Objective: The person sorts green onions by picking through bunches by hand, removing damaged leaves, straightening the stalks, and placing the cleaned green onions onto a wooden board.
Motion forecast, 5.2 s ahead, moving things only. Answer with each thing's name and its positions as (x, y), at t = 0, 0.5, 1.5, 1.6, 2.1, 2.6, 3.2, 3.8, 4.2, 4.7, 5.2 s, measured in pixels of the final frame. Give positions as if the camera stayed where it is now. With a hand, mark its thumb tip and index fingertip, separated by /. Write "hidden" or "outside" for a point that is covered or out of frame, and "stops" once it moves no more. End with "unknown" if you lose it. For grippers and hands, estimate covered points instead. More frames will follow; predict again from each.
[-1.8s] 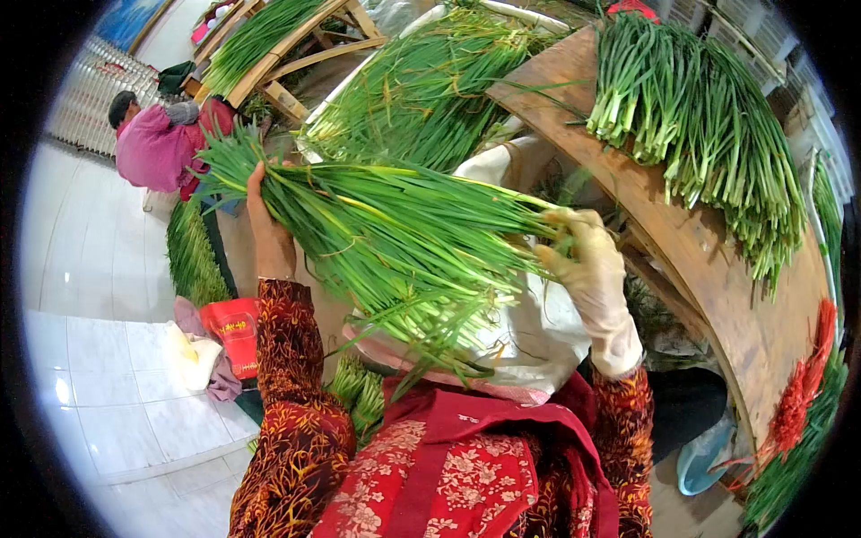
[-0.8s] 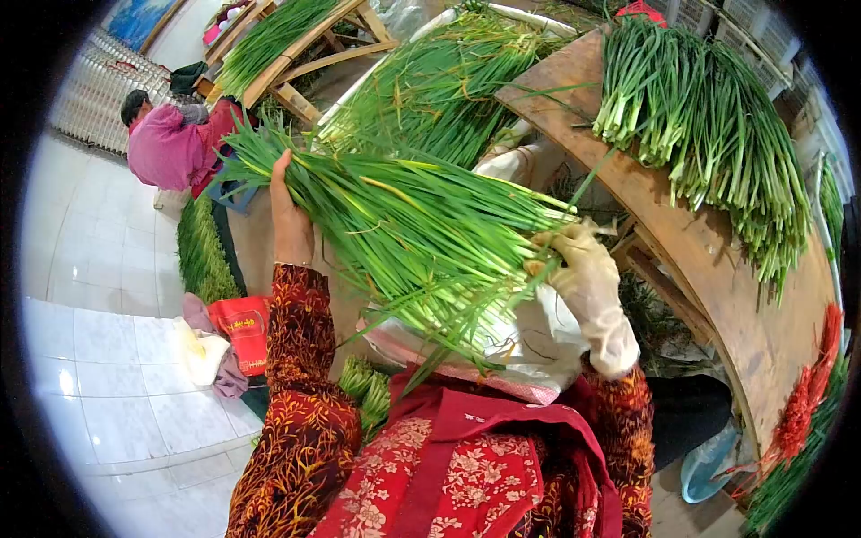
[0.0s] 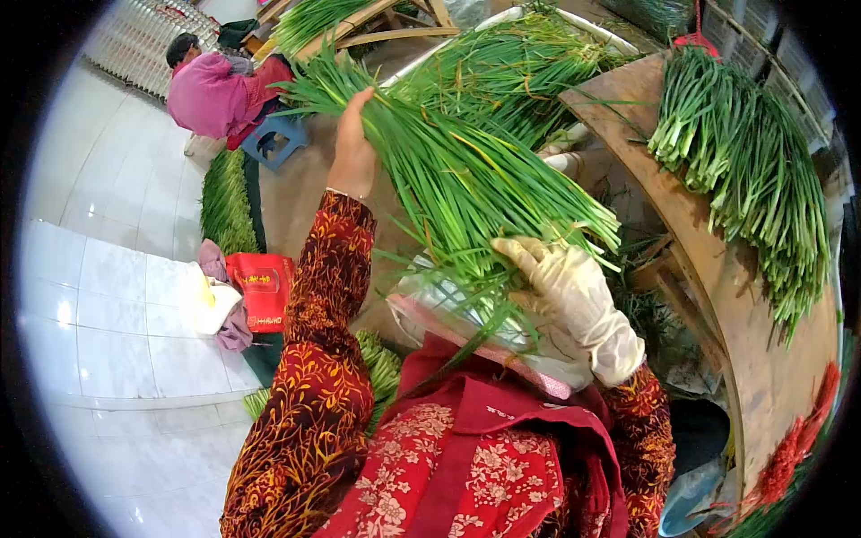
large bunch of green onions: (464, 188) (474, 198) (488, 198) (486, 199) (487, 201) (488, 206) (473, 215) (469, 208) (473, 201) (472, 208) (458, 191)
handful of loose onion leaves: (504, 289) (636, 322) (639, 310) (633, 273) (633, 252) (643, 255) (635, 334) (642, 260) (663, 228) (678, 285) (560, 174)
left hand: (373, 107)/(377, 89) (382, 121)/(383, 98) (381, 139)/(382, 123) (386, 145)/(380, 127) (369, 133)/(389, 126) (357, 120)/(379, 115) (353, 140)/(372, 134) (331, 130)/(343, 109) (344, 101)/(356, 81) (355, 106)/(365, 95) (365, 88)/(383, 87)
right hand: (521, 296)/(506, 246) (637, 343)/(631, 355) (665, 332)/(650, 321) (651, 296)/(636, 286) (599, 260)/(590, 253) (605, 259)/(589, 253) (659, 338)/(650, 349) (616, 262)/(604, 271) (617, 203)/(610, 188) (657, 263)/(648, 264) (523, 201)/(533, 188)

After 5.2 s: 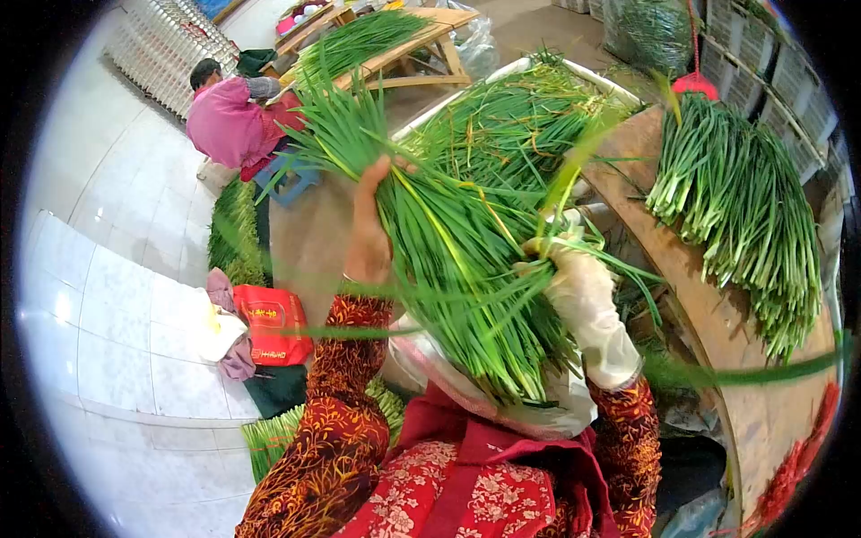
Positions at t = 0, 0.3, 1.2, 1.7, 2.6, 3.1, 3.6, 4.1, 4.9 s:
large bunch of green onions: (464, 262) (476, 265) (477, 250) (490, 261) (483, 247) (486, 247) (485, 247) (482, 246) (481, 256)
handful of loose onion leaves: (558, 242) (646, 301) (535, 302) (622, 306) (568, 257) (673, 378) (586, 368) (649, 341) (635, 284)
left hand: (381, 161)/(397, 160) (378, 171)/(402, 163) (404, 156)/(417, 157) (404, 157)/(420, 158) (400, 165)/(413, 143) (389, 164)/(402, 158) (388, 190)/(393, 175) (386, 198)/(393, 187) (361, 194)/(377, 185)
right hand: (523, 269)/(533, 255) (632, 296)/(618, 297) (549, 284)/(533, 286) (588, 303)/(582, 303) (550, 272)/(554, 247) (666, 377)/(656, 373) (575, 390)/(578, 382) (617, 328)/(596, 324) (588, 275)/(572, 270)

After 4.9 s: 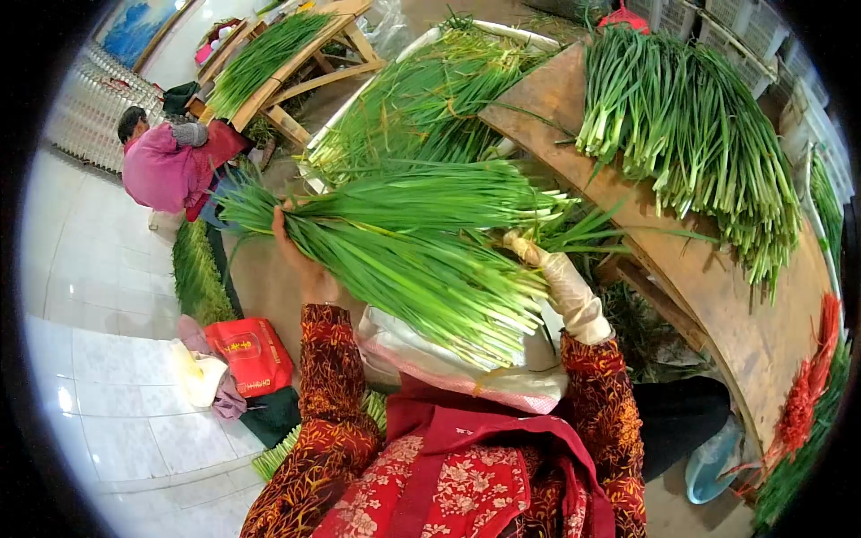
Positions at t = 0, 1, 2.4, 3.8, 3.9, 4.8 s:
large bunch of green onions: (410, 242) (453, 164) (351, 133) (658, 99) (652, 122) hidden
handful of loose onion leaves: (579, 235) (677, 290) (638, 287) (584, 325) (582, 327) (592, 313)
left hand: (277, 213)/(290, 199) (225, 14)/(259, 13) (191, 36)/(213, 28) outside (696, 28)/(674, 16) (710, 219)/(752, 232)
right hand: (522, 237)/(506, 236) (637, 267)/(590, 234) (626, 306)/(617, 320) (580, 347)/(590, 350) stops

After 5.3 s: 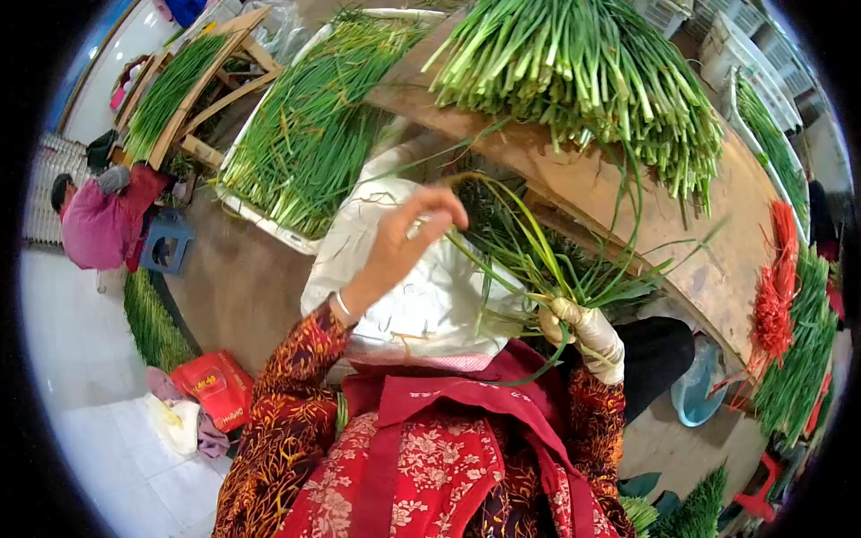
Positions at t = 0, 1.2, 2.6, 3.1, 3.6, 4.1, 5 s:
small sprig of green onions: hidden (382, 136) (437, 166) (449, 169) (429, 169) (425, 176) (333, 153)
left hand: (448, 221)/(456, 214) (386, 147)/(404, 108) (433, 163)/(447, 143) (448, 169)/(469, 143) (415, 162)/(439, 134) (431, 182)/(454, 153) (296, 131)/(323, 114)
right hand: (559, 297)/(549, 325) (521, 290)/(532, 260) (504, 243)/(508, 248) (509, 227)/(509, 211) (465, 201)/(463, 202) (463, 200)/(460, 199) (508, 264)/(502, 262)

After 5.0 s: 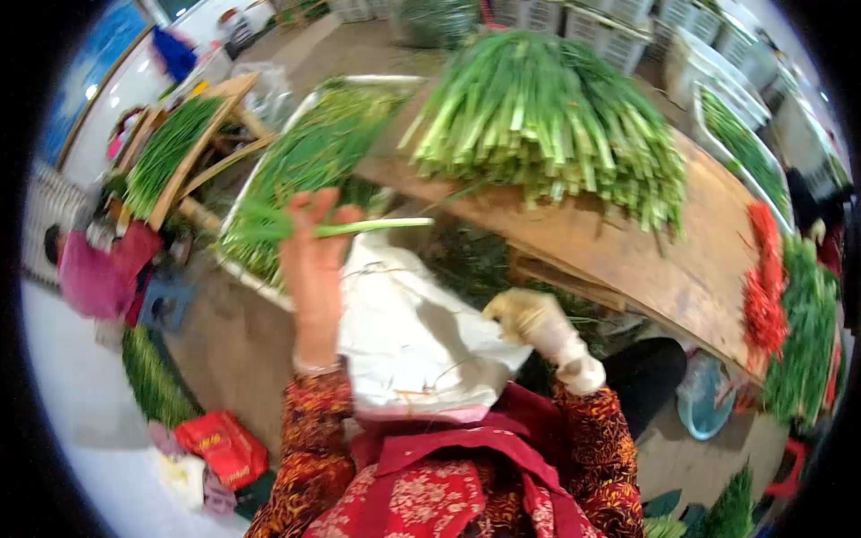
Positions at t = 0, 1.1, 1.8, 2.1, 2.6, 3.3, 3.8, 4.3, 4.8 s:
pile of cleaned green onions: (545, 121) (545, 121) (560, 113) (563, 108) (550, 127) (499, 125) stops
small sprig of green onions: (330, 229) (712, 252) (724, 259) stops
single green onion stalk: hidden hidden hidden hidden hidden (425, 183) (420, 209) (421, 237) (428, 242)
left hand: (298, 213)/(320, 196) (453, 157)/(442, 106) (476, 110)/(456, 100) (517, 115)/(482, 105) (479, 134)/(476, 123) (418, 193)/(428, 180) (426, 235)/(430, 224) (421, 268)/(421, 246) (435, 284)/(434, 262)
right hand: (493, 318)/(488, 317) (716, 315)/(728, 304) (689, 149)/(660, 152) (681, 149)/(665, 141) (696, 144)/(688, 150) (474, 189)/(459, 180) (447, 243)/(447, 241) (471, 234)/(477, 238) (434, 243)/(443, 239)

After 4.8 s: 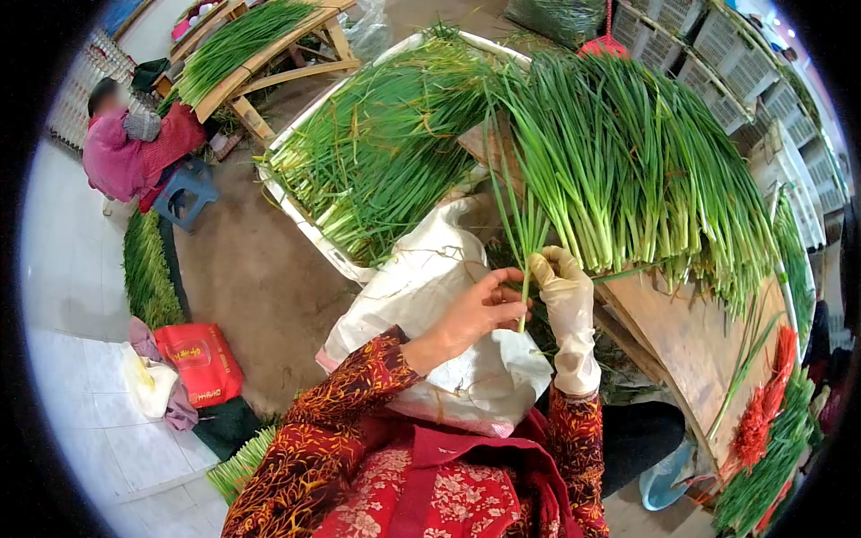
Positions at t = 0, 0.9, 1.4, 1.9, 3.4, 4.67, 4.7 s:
single green onion stalk: (526, 256) (535, 252) (532, 256) (524, 261) (491, 237) (442, 200) (424, 197)
single green onion stalk: hidden hidden hidden hidden (537, 207) (451, 203) (435, 197)
left hand: (523, 306)/(523, 278) (530, 297)/(528, 275) (533, 263)/(542, 256) (533, 290)/(538, 271) (522, 244)/(529, 237) (456, 211)/(464, 212) (440, 199)/(448, 200)
right hand: (533, 260)/(538, 257) (541, 264)/(542, 260) (549, 339)/(552, 333) (560, 320)/(568, 297) (547, 282)/(561, 278) (539, 374)/(533, 367) (535, 386)/(530, 378)

